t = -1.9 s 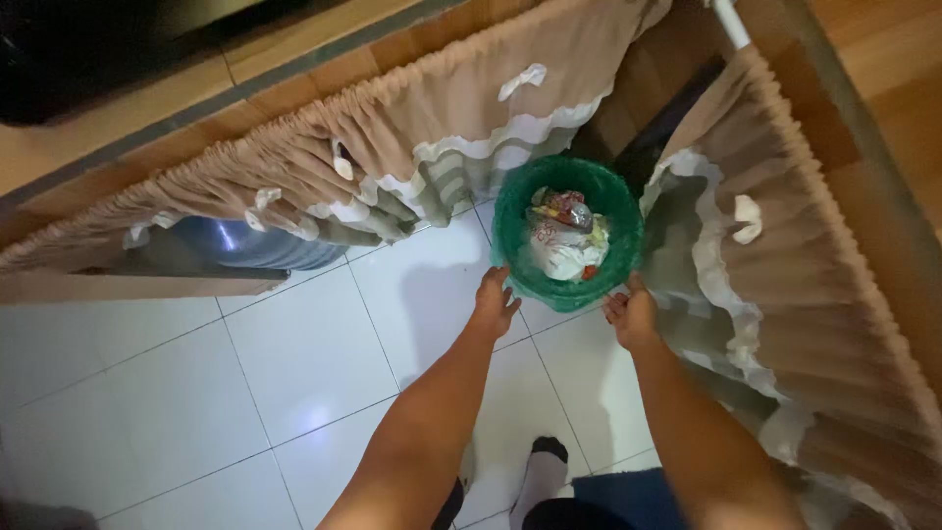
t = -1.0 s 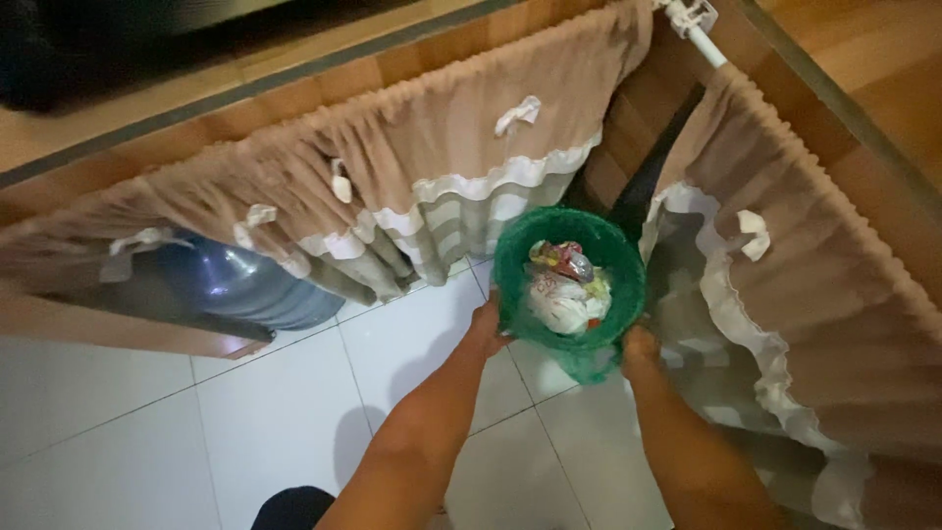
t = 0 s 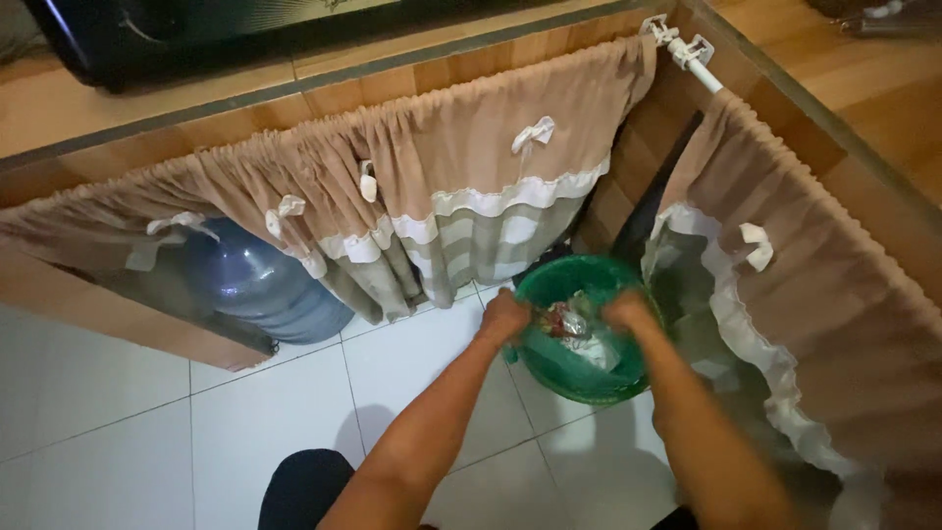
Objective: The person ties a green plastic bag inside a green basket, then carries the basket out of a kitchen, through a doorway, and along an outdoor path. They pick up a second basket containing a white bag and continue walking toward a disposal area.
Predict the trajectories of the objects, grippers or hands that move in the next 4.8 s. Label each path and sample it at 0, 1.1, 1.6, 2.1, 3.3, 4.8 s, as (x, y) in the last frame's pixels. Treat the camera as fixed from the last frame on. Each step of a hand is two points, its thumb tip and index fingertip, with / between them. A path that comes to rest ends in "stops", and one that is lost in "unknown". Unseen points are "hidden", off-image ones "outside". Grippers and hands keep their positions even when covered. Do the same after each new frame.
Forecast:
green plastic trash bag: (577, 327) (568, 329) (580, 335) (579, 329) (579, 339) (564, 346)
left hand: (526, 301)/(505, 296) (523, 266)/(522, 270) (587, 278)/(610, 242) (555, 289)/(559, 239) (590, 293)/(596, 275) (585, 327)/(590, 324)
right hand: (596, 306)/(610, 300) (612, 282)/(609, 289) (601, 281)/(595, 281) (613, 278)/(608, 276) (598, 303)/(602, 288) (603, 273)/(584, 292)

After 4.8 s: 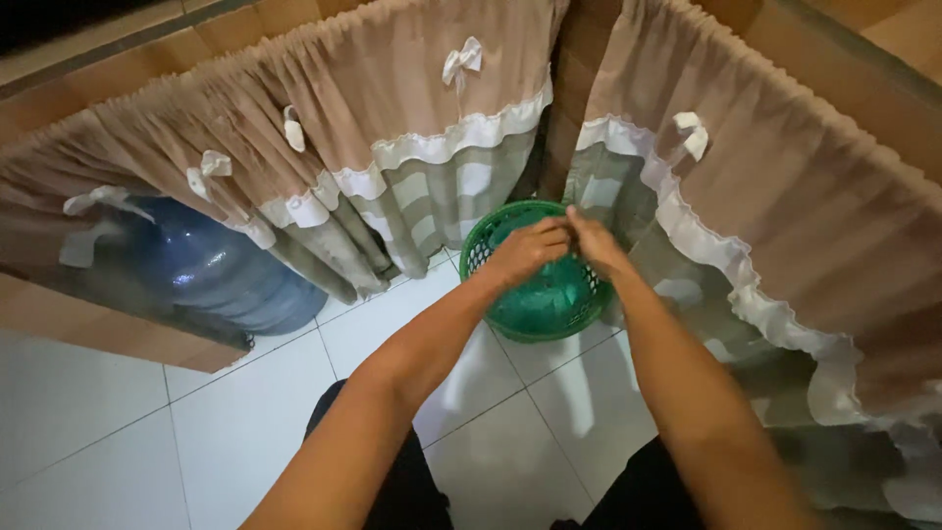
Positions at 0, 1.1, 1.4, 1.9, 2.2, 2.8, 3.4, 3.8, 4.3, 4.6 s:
left hand: (558, 259)/(563, 255) (512, 220)/(509, 208) (518, 228)/(517, 201) (521, 236)/(511, 204) (525, 237)/(511, 207) (545, 261)/(535, 225) (542, 238)/(533, 215) (538, 243)/(523, 192) (474, 282)/(481, 266) (503, 267)/(475, 238)
right hand: (572, 210)/(557, 234) (546, 217)/(547, 226) (545, 222)/(539, 217) (541, 221)/(541, 242) (544, 239)/(543, 239) (548, 216)/(558, 216) (547, 234)/(548, 235) (576, 226)/(569, 211) (579, 223)/(591, 214) (578, 239)/(597, 217)

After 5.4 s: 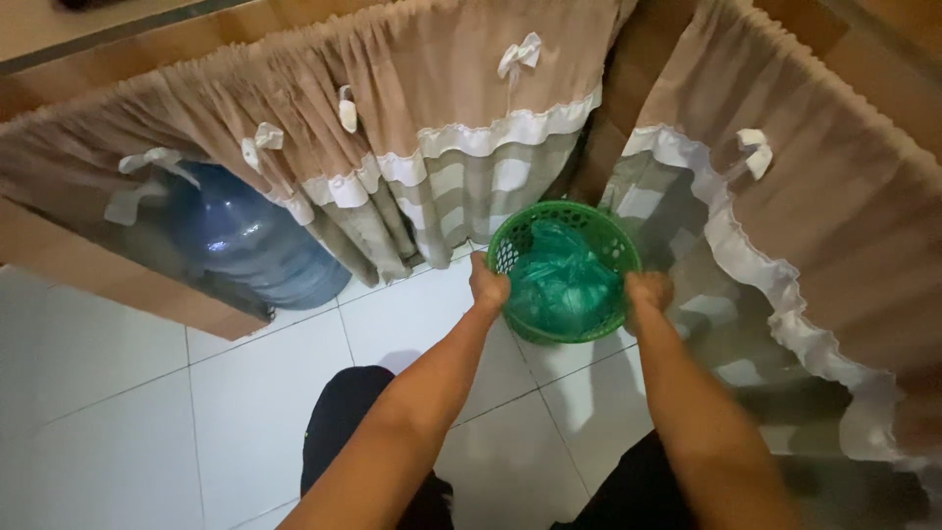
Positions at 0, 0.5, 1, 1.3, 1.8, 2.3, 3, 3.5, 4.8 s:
green perforated plastic basket: (564, 274) (561, 257) outside hidden hidden hidden hidden hidden outside
green plastic trash bag: (562, 283) (553, 275) (592, 139) (450, 236) hidden hidden hidden hidden outside
left hand: (499, 272)/(489, 259) (457, 269)/(446, 246) (222, 214)/(182, 125) outside unknown
right hand: (627, 273)/(640, 276) (643, 260)/(651, 267) (866, 54)/(907, 122) outside/(899, 65) unknown

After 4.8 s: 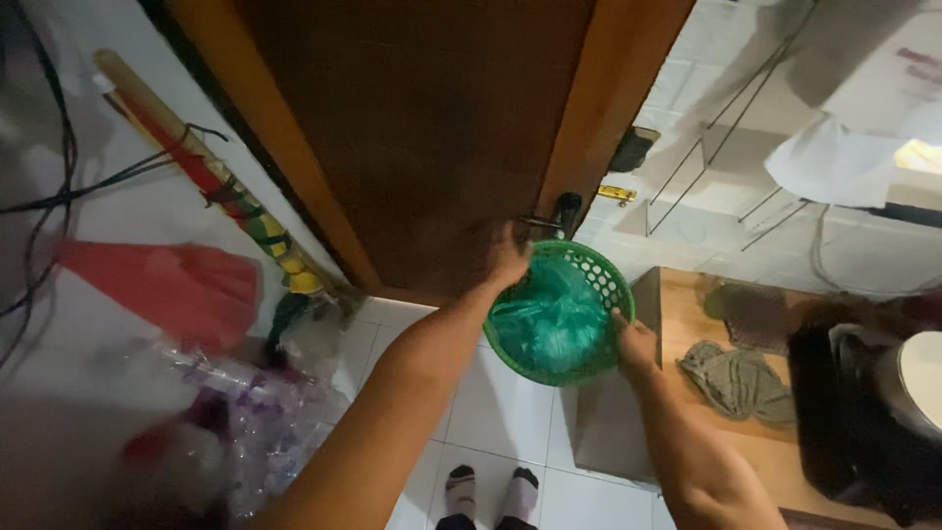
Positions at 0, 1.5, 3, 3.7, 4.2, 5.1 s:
green perforated plastic basket: (558, 312) (563, 321) (562, 408) (562, 511) (560, 500) (513, 406)
green plastic trash bag: (551, 315) (556, 324) (552, 411) (556, 513) (555, 503) (508, 410)
brown wooden door: (434, 132) (416, 137) (415, 195) (387, 331) (341, 333) (136, 299)
left hand: (529, 240)/(510, 219) (560, 240)/(546, 242) (535, 338)/(509, 312) (499, 468)/(439, 440) (445, 484)/(398, 486) (448, 389)/(447, 375)
right hand: (614, 311)/(610, 316) (611, 311)/(609, 320) (619, 405)/(612, 410) (626, 500)/(619, 493) (627, 495)/(620, 489) (568, 395)/(568, 403)

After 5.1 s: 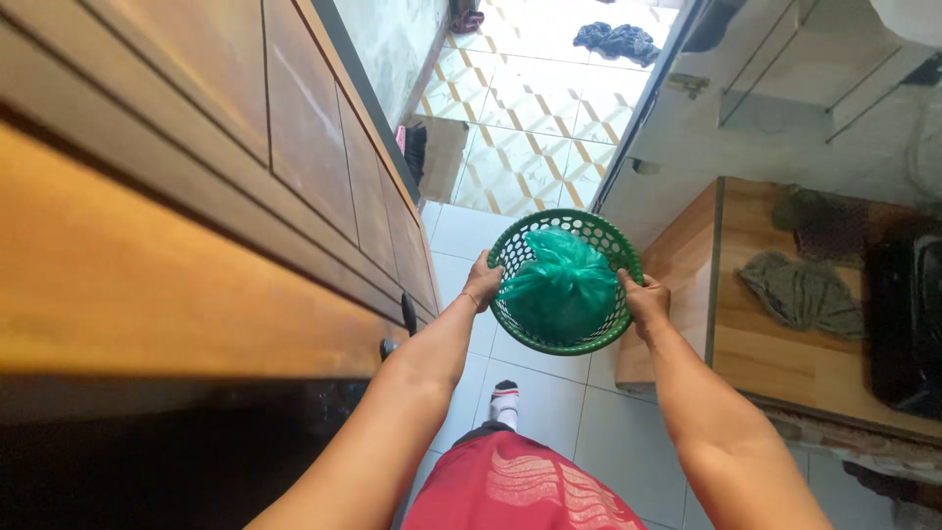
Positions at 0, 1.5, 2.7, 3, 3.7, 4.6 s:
green perforated plastic basket: (564, 283) (532, 29) outside outside outside outside
green plastic trash bag: (559, 286) (530, 33) outside outside outside outside
left hand: (502, 267)/(501, 256) (488, 21)/(489, 19) outside outside outside outside
right hand: (620, 270)/(618, 279) (574, 8)/(578, 26) outside outside outside outside

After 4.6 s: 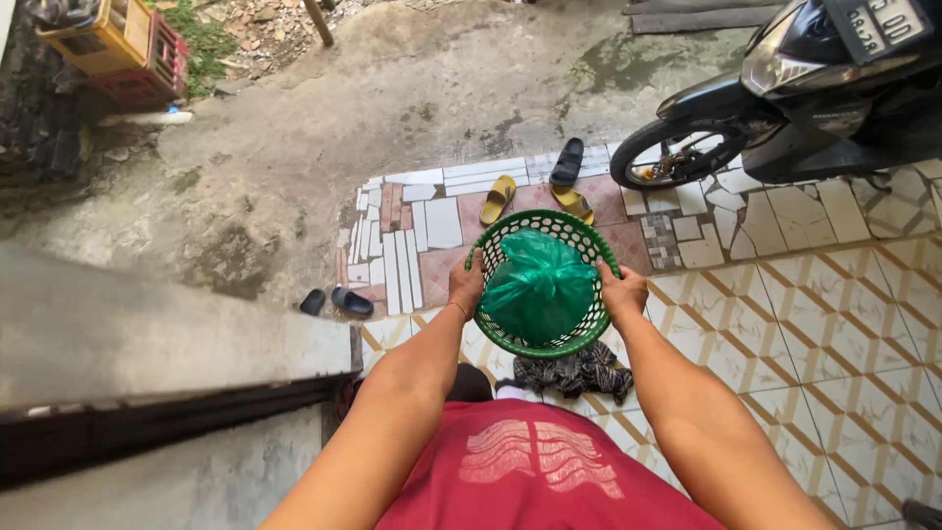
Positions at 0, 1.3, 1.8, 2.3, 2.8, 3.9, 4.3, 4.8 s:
green perforated plastic basket: (542, 284) (510, 130) (515, 121) (547, 97) (619, 19) (675, 20) outside outside
green plastic trash bag: (539, 287) (505, 133) (510, 124) (542, 100) (614, 23) (670, 22) outside outside
left hand: (481, 252)/(485, 268) (468, 88)/(472, 108) (476, 74)/(479, 96) (512, 48)/(511, 71) outside outside outside outside
right hand: (597, 261)/(604, 278) (558, 120)/(561, 140) (565, 114)/(566, 132) (595, 90)/(595, 109) (669, 13)/(665, 35) (726, 24)/(716, 45) outside/(715, 12) outside

